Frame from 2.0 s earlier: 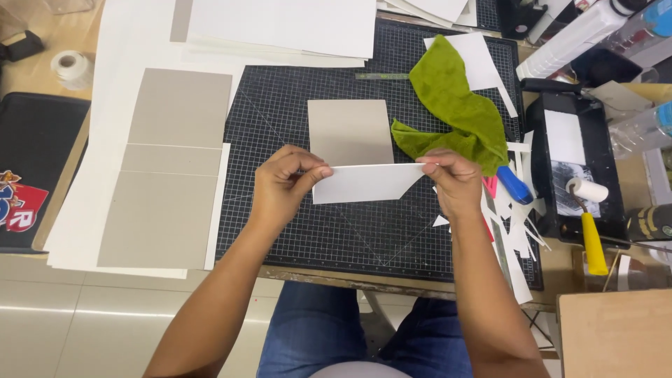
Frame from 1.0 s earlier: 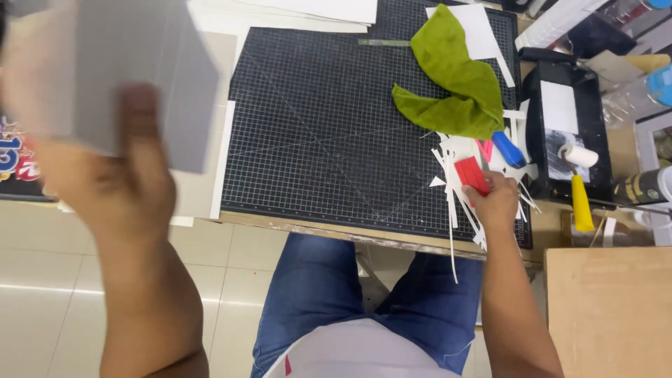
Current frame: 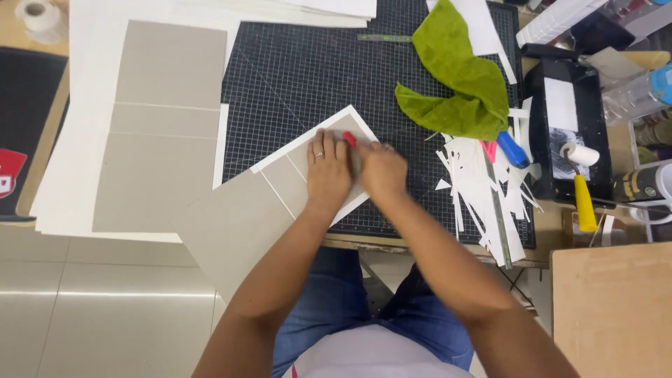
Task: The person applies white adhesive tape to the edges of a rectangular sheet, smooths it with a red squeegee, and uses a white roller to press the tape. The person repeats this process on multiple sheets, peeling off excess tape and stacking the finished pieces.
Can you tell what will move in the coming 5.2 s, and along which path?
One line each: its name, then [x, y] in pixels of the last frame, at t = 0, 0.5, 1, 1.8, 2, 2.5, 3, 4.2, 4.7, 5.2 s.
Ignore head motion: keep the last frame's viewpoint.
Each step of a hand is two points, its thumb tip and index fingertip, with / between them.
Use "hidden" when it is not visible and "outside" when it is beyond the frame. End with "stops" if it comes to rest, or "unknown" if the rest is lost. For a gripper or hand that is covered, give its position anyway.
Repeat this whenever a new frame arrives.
red squeegee: [351, 140] [361, 101] [343, 110] [365, 140] [392, 134] [386, 167] [402, 171] [368, 99] [409, 160] [416, 174]
right hand: [365, 158]/[359, 154] [379, 121]/[372, 110] [363, 123]/[353, 116] [376, 165]/[370, 155] [403, 153]/[400, 143] [387, 185]/[385, 174] [409, 178]/[403, 173] [368, 114]/[361, 111] [400, 171]/[393, 169] [406, 183]/[395, 181]

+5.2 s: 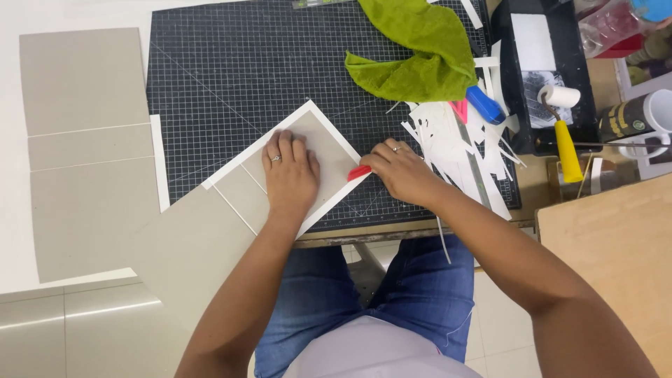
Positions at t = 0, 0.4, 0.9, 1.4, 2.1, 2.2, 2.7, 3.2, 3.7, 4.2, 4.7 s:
folding grey board with white-covered panel: [242, 202] [245, 200] [241, 199] [243, 198] [267, 239] [266, 242] [326, 241] [338, 262] [366, 277] [384, 289] [389, 297]
red squeegee: [360, 172] [365, 165] [302, 88] [359, 167] [470, 160] [471, 159] [512, 154] [508, 174] [463, 231] [335, 269] [475, 150]
left hand: [312, 153]/[301, 141] [313, 153]/[302, 140] [313, 152]/[302, 140] [314, 154]/[302, 140] [352, 257]/[358, 208] [344, 255]/[358, 218] [329, 273]/[329, 255] [302, 279]/[308, 284] [335, 286]/[341, 280] [345, 307]/[355, 303] [366, 318]/[372, 310]
right hand: [373, 167]/[361, 166] [375, 161]/[368, 159] [312, 84]/[303, 79] [371, 161]/[362, 160] [471, 173]/[485, 150] [472, 170]/[487, 147] [506, 167]/[532, 153] [491, 200]/[518, 186] [481, 234]/[497, 248] [404, 241]/[356, 284] [479, 161]/[487, 146]

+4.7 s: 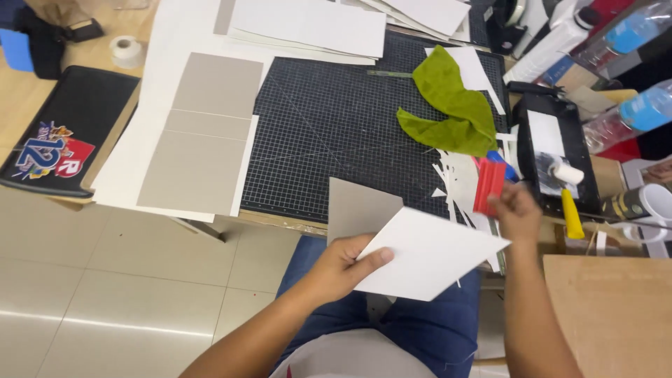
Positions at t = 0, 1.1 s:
folding grey board with white-covered panel: [410, 242] outside
red squeegee: [488, 187] [462, 200]
left hand: [390, 251]/[393, 255] outside
right hand: [491, 196]/[498, 186] [468, 205]/[480, 193]

